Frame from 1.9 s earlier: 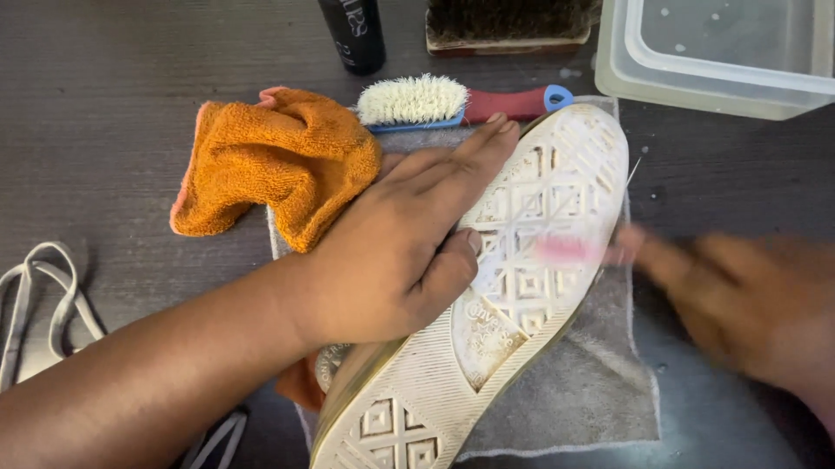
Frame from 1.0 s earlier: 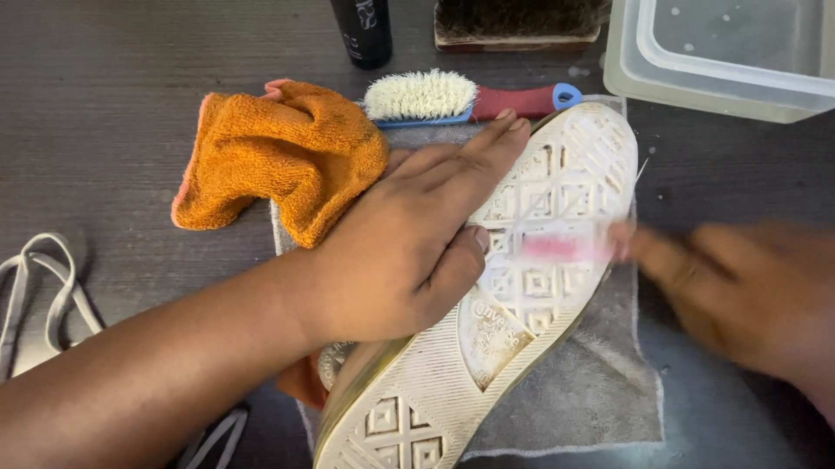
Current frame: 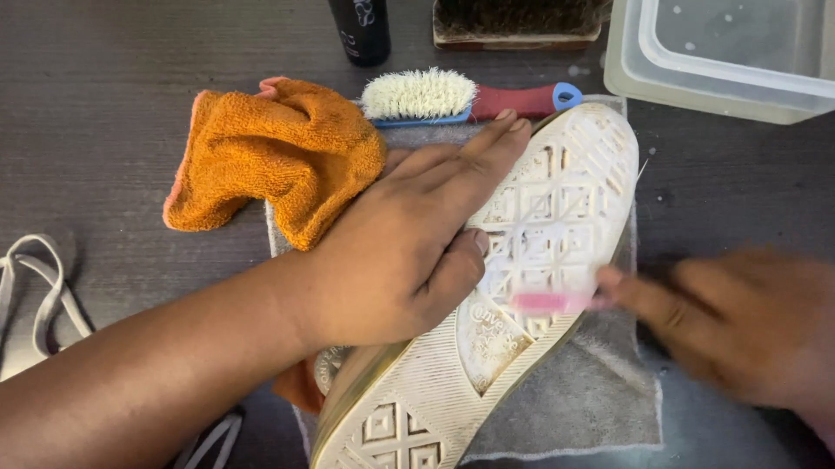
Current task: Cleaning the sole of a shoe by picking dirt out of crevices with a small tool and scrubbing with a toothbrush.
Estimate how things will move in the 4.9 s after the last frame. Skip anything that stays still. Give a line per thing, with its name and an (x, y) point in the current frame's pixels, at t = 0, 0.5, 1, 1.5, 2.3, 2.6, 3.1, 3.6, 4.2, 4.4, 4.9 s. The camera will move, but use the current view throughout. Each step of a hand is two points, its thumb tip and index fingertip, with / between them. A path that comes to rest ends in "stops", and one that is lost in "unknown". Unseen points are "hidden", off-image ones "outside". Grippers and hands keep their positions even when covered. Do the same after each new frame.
pink and purple toothbrush: (574, 302) (585, 256) (600, 239) (597, 261) (601, 267) (587, 262) (560, 261) (572, 252) (548, 312) (619, 275) (679, 241)
left hand: (475, 242)/(513, 132) (475, 240)/(515, 131) (474, 241)/(515, 130) (471, 241)/(515, 129) (475, 240)/(515, 131) (473, 239)/(517, 131) (471, 239)/(518, 131) (467, 239)/(518, 131) (473, 242)/(518, 133) (472, 243)/(516, 132) (626, 333)/(659, 233)
right hand: (659, 318)/(613, 275) (674, 294)/(637, 232) (670, 256)/(648, 218) (664, 277)/(637, 234) (667, 272)/(643, 242) (660, 264)/(627, 237) (657, 288)/(610, 239) (660, 276)/(617, 231) (634, 320)/(591, 282) (650, 283)/(645, 245) (682, 285)/(753, 180)

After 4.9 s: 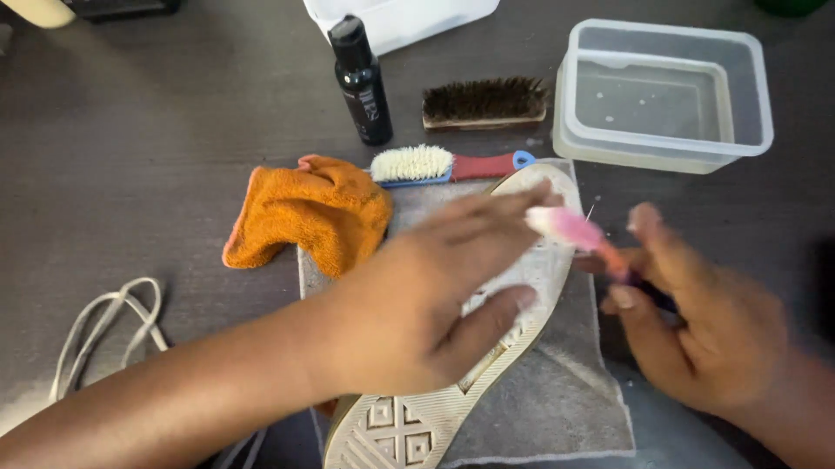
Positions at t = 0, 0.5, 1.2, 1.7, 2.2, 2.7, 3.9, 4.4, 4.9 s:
pink and purple toothbrush: (613, 261) (549, 124) (448, 254) (453, 244) (461, 240) (460, 237) (469, 252) (464, 259) (474, 253)
left hand: (528, 299)/(548, 236) (557, 163)/(610, 151) (425, 232)/(357, 242) (438, 238)/(365, 233) (456, 240)/(378, 240) (429, 232)/(378, 243) (459, 244)/(384, 246) (459, 251)/(439, 290) (468, 247)/(391, 251)
right hand: (625, 298)/(651, 210) (596, 290)/(597, 221) (598, 281)/(587, 232) (566, 311)/(548, 239) (568, 315)/(548, 235) stops

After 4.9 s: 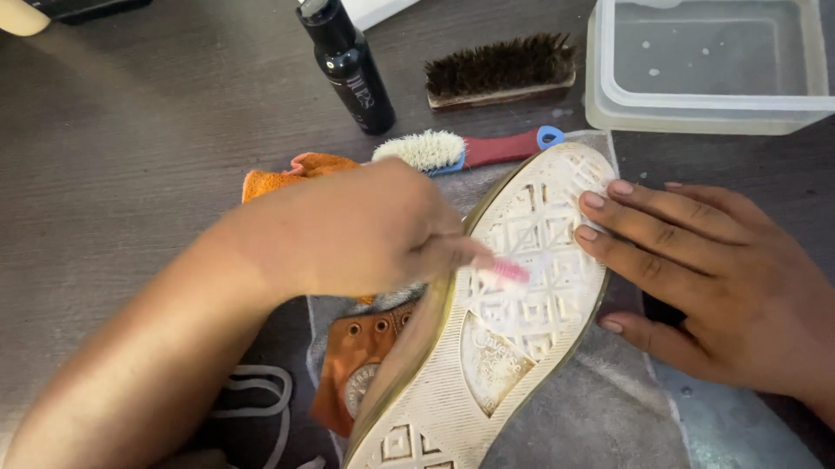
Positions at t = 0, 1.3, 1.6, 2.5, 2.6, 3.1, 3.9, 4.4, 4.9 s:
pink and purple toothbrush: (497, 267) (500, 248) (482, 303) (492, 249) (477, 307) (488, 285) (480, 304) (487, 258) (497, 263)
left hand: (489, 259)/(400, 271) (484, 243)/(384, 248) (485, 309)/(377, 305) (473, 239)/(386, 242) (465, 296)/(363, 286) (495, 285)/(370, 279) (488, 298)/(364, 294) (486, 258)/(373, 256) (507, 262)/(385, 275)

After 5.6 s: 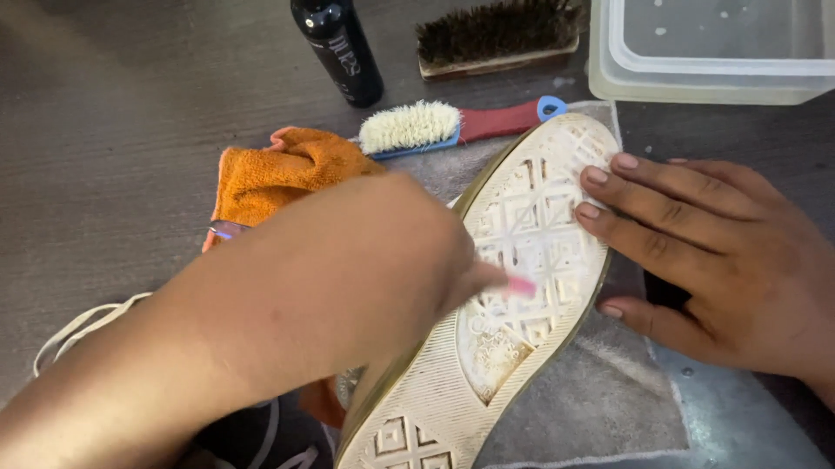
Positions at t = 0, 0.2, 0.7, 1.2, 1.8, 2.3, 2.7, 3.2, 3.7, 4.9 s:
pink and purple toothbrush: (511, 284) (510, 265) (505, 242) (507, 236) (509, 262) (504, 248) (505, 239) (506, 258) (517, 196) (516, 276)
left hand: (554, 285)/(393, 311) (539, 269)/(386, 255) (540, 239)/(371, 285) (519, 236)/(383, 268) (542, 267)/(403, 257) (345, 403)/(541, 249) (520, 235)/(382, 262) (443, 318)/(513, 259) (503, 193)/(417, 233) (513, 283)/(396, 319)

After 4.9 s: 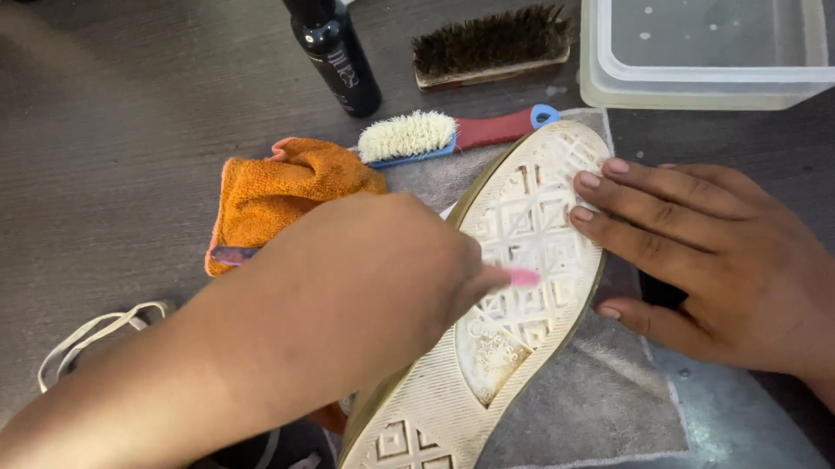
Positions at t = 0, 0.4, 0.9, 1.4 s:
pink and purple toothbrush: (514, 276) (514, 243) (492, 245) (507, 232)
left hand: (512, 283)/(398, 319) (515, 258)/(433, 284) (493, 262)/(398, 305) (508, 249)/(427, 271)

